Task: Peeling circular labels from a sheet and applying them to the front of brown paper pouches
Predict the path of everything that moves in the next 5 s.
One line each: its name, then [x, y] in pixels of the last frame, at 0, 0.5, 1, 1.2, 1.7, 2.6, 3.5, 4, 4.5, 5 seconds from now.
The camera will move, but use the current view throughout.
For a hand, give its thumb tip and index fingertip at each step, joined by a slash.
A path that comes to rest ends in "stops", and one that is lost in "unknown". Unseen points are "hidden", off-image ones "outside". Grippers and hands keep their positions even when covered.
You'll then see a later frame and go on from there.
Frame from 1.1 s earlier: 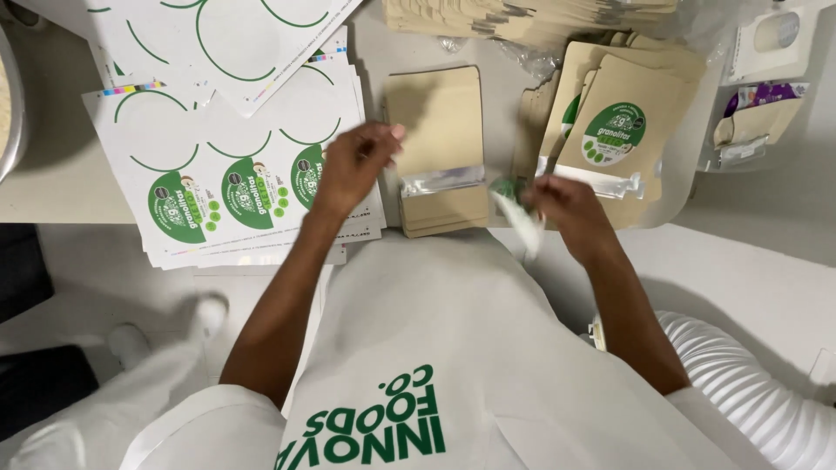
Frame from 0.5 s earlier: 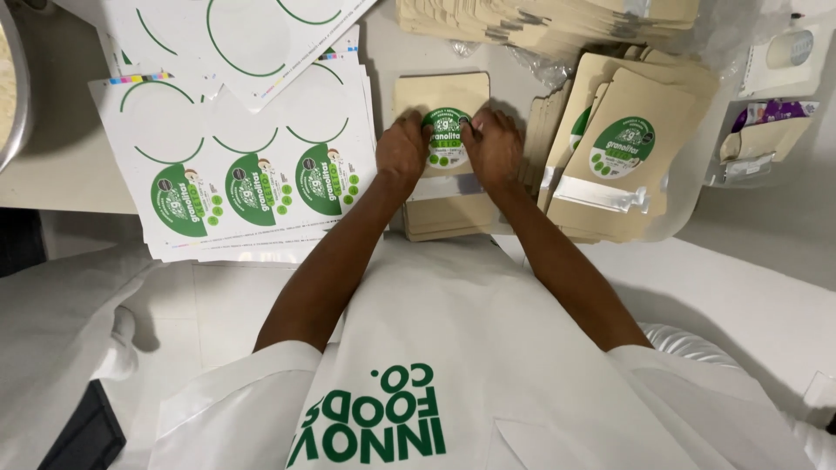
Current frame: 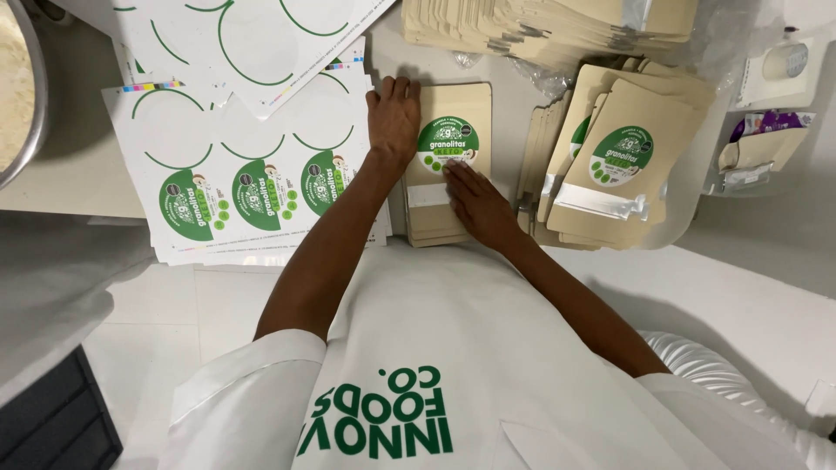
brown paper pouch: [449, 162] [594, 140] [634, 157] stops
white sheet of round labels: [246, 157] [246, 157] [250, 166] [255, 169] [300, 169] [364, 159] [366, 140] [363, 55] [223, 46] [223, 46]
empty white backing sheet: [268, 42] [264, 33] [219, 52] hidden hidden hidden hidden hidden hidden hidden
round green and white label: [448, 144] [598, 130] [636, 153] stops
round green and white label: [329, 183] [329, 183] [329, 183] [334, 192] [370, 186] [496, 300] stops
round green and white label: [265, 196] [265, 196] [265, 196] [264, 211] [308, 206] [379, 179] [418, 301] stops
round green and white label: [193, 204] [193, 204] [193, 204] [200, 217] [242, 222] [316, 244] [335, 231] [169, 176] [373, 177] [453, 149]
left hand: [400, 121]/[413, 79] [348, 51]/outside [368, 236]/[371, 189] [372, 237]/[373, 230] [358, 224]/[357, 216] [381, 237]/[381, 222] [340, 269]/[335, 250] [113, 217]/[137, 212] [346, 229]/[325, 182] [427, 145]/[417, 148]
right hand: [451, 198]/[451, 165] [615, 178]/[631, 176] [525, 166]/[536, 148] [426, 198]/[420, 202] [382, 232]/[379, 224] [393, 226]/[393, 214] [366, 250]/[360, 228] [352, 126]/[357, 100] [375, 163]/[384, 163] [467, 144]/[475, 146]

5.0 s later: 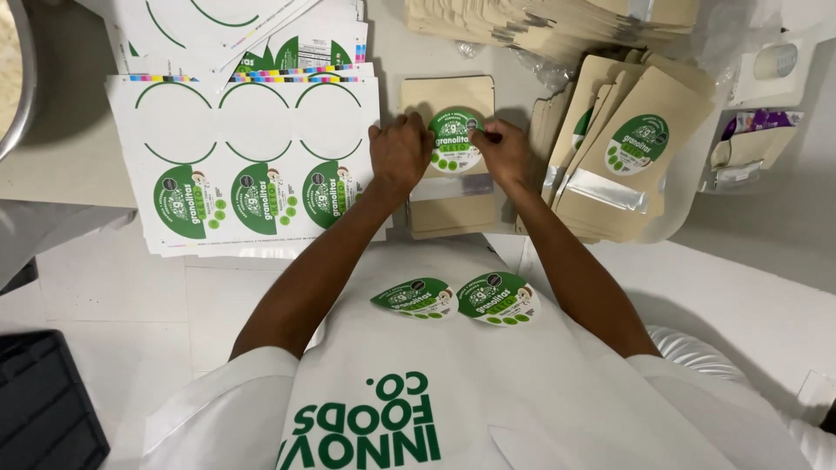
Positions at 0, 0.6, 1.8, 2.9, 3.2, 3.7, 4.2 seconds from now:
brown paper pouch: [451, 154] [455, 152] [285, 126] stops
round green and white label: [498, 299] [498, 299] [498, 299] [505, 272] [465, 156] [448, 149] [455, 133]
round green and white label: [415, 298] [415, 298] [447, 149] [317, 130] stops
round green and white label: [455, 140] [452, 137] [299, 119] hidden hidden hidden hidden
left hand: [429, 134]/[419, 137] [413, 103]/[418, 84] [421, 127]/[411, 110] [392, 113]/[384, 118] [444, 131]/[436, 149] [419, 124]/[413, 89] [399, 98]/[385, 82]
right hand: [469, 133]/[477, 136] [439, 207]/[429, 187] [467, 131]/[480, 123] [520, 241]/[516, 239] [484, 135]/[487, 144] [461, 133]/[476, 123] [483, 135]/[486, 134]

